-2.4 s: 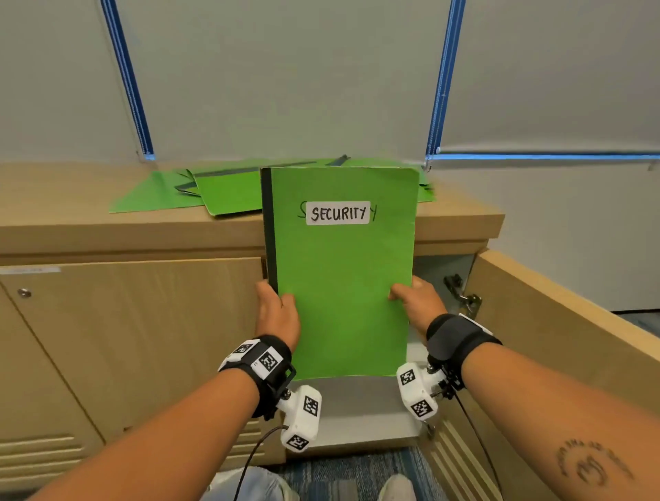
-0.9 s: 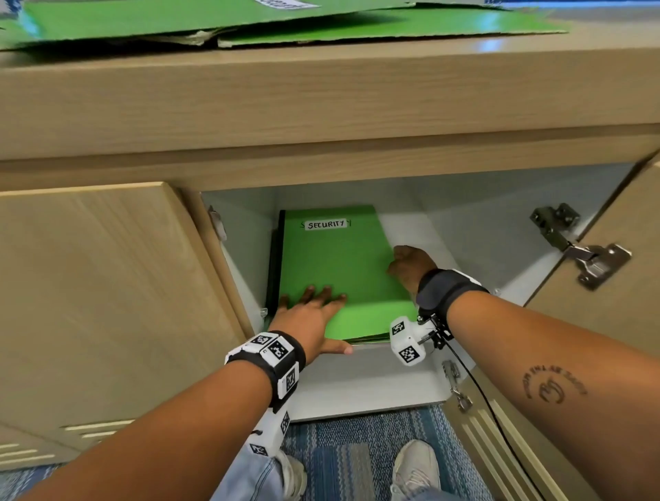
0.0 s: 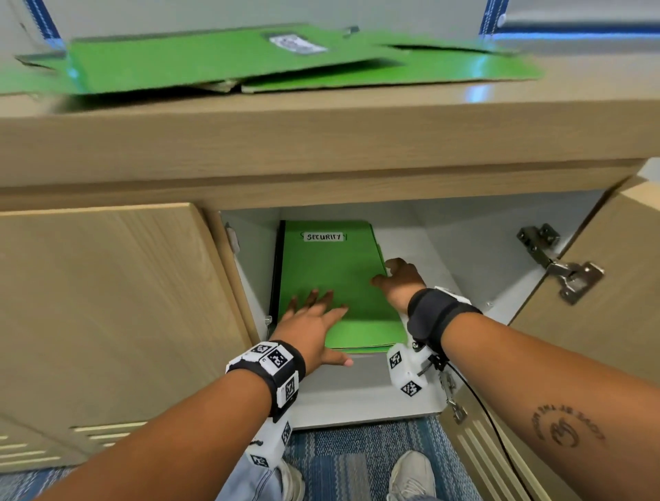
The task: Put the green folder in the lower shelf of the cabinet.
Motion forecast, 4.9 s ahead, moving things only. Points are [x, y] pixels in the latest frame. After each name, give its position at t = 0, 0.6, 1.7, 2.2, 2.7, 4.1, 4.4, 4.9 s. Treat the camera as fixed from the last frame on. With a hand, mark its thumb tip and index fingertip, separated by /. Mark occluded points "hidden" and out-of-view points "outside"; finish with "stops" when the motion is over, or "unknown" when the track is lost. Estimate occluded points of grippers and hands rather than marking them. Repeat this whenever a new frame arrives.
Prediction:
green folder with white SECURITY label: [332, 283] [323, 230] stops
green folder with scribbled Security label: [222, 58] [222, 58] outside hidden [369, 259] [332, 289] [330, 292] [338, 313]
left hand: [351, 361]/[346, 304] [353, 138]/[343, 121] outside unknown
right hand: [371, 279]/[388, 265] [385, 164]/[375, 180] outside unknown

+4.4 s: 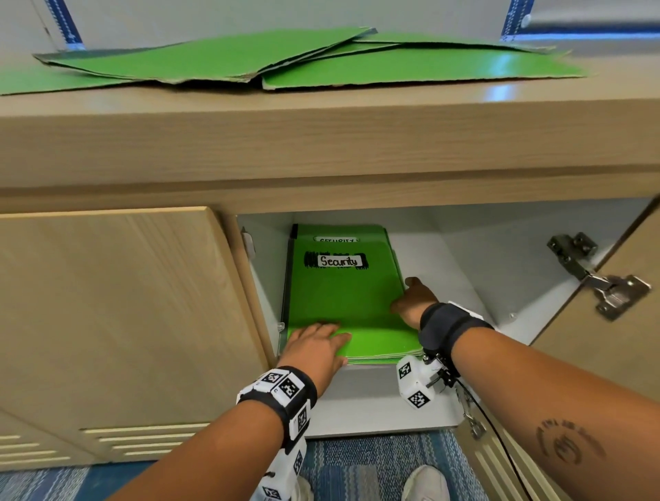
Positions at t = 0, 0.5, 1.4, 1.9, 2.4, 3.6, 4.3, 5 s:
green folder with scribbled Security label: [345, 300] [360, 327] [360, 327] [360, 327] [360, 327] hidden hidden hidden
plain green folder with grey spine: [217, 56] [217, 56] [213, 56] [278, 34] [355, 29] [393, 324] [357, 299] [352, 300]
left hand: [346, 353]/[350, 325] [374, 318]/[367, 276] [251, 110]/[248, 73] [578, 49]/[411, 73] outside [317, 318]/[312, 336] [361, 362]/[355, 313] [353, 361]/[346, 318]
right hand: [392, 308]/[405, 287] [397, 268]/[402, 250] [430, 56]/[423, 79] [424, 63]/[417, 45] [547, 50]/[505, 23] [440, 343]/[436, 325] [406, 304]/[396, 289] [398, 311]/[407, 305]

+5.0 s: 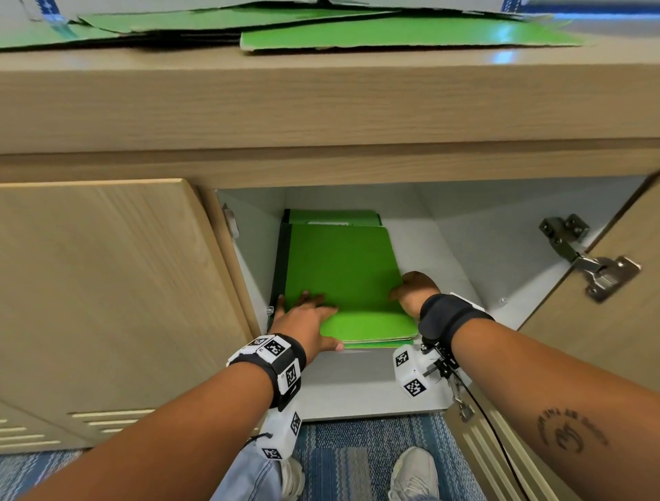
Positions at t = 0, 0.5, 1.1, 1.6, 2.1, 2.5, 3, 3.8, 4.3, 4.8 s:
plain green folder with grey spine: [340, 282] [338, 296] [338, 296] [338, 296] [338, 296] [338, 296] [338, 296] [338, 296] hidden hidden
plain green folder with grey spine: [227, 20] [227, 20] [227, 20] [247, 14] outside outside hidden hidden hidden [416, 345]
left hand: [343, 344]/[337, 303] [351, 294]/[342, 256] [346, 10]/outside [330, 121]/[226, 63] outside unknown
right hand: [390, 296]/[399, 290] [386, 273]/[397, 253] outside outside/[400, 29] outside unknown

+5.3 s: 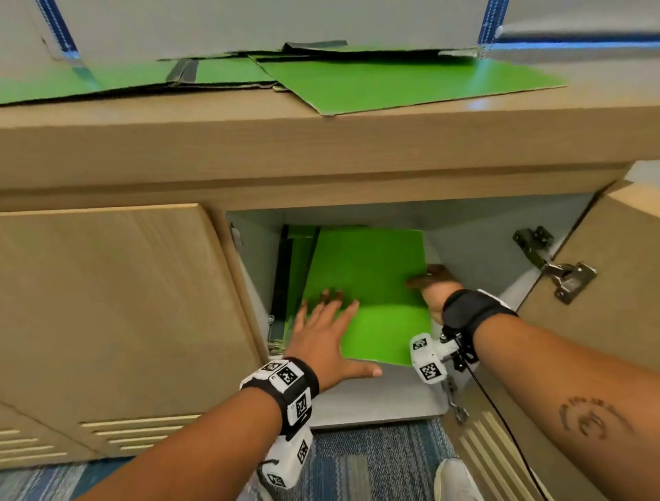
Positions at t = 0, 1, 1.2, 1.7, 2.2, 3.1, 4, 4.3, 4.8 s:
plain green folder with grey spine: [366, 292] [341, 286] stops
plain green folder with grey spine: [397, 83] [397, 83] [397, 83] [397, 83] [390, 69] outside [393, 263] [373, 404] [364, 457]
left hand: [380, 370]/[357, 299] [366, 321]/[349, 272] [392, 279]/[360, 225] [346, 130]/[347, 17] [361, 49]/[355, 49] unknown
right hand: [405, 289]/[407, 276] [385, 265]/[394, 250] [395, 234]/[398, 224] [401, 137]/[407, 146] [456, 9]/[438, 54] unknown

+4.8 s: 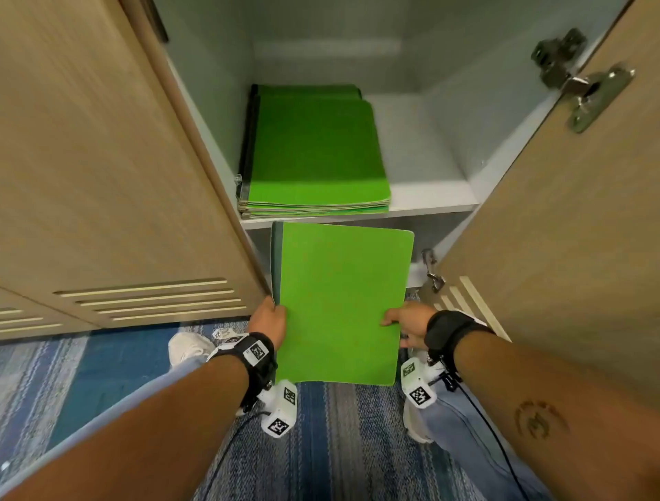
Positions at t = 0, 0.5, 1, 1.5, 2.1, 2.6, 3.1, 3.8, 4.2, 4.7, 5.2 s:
plain green folder with grey spine: [340, 303] [327, 270] [316, 260] [312, 256] [309, 248] stops
left hand: [278, 307]/[281, 312] [295, 274]/[273, 262] [295, 332]/[309, 296] [298, 322]/[304, 288] [312, 291]/[311, 255] [299, 161]/[304, 116] outside unknown
right hand: [384, 325]/[377, 319] [374, 285]/[371, 269] [353, 271]/[363, 252] [345, 295]/[340, 267] [334, 274]/[340, 251] [299, 152]/[296, 140] outside unknown

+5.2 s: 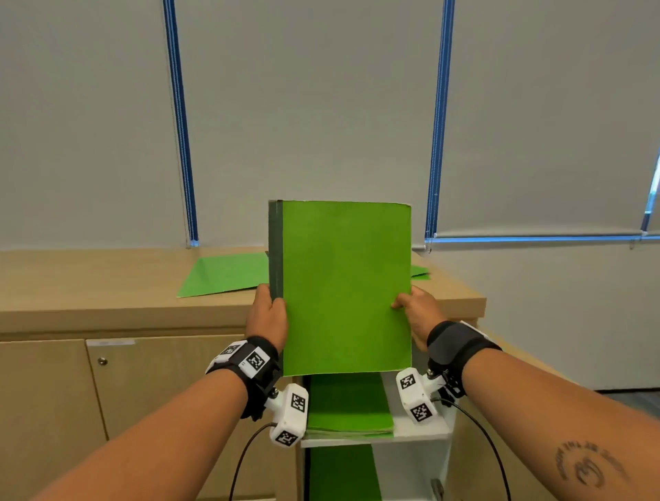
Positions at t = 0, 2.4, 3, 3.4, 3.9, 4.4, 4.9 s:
plain green folder with grey spine: [341, 287] outside [344, 500] [347, 488] [347, 488] hidden hidden
pale green folder with small white label: [232, 274] [232, 274] [232, 274] [232, 274] [232, 274] [232, 274] [272, 268]
left hand: [279, 300]/[281, 299] outside outside outside/[322, 473] [342, 398]/[326, 369] [341, 296]/[333, 268] [348, 300]/[339, 292]
right hand: [393, 305]/[388, 297] outside/[382, 494] outside/[376, 494] [362, 473]/[371, 468] [350, 391]/[347, 381] [350, 293]/[349, 290] [367, 278]/[365, 304]

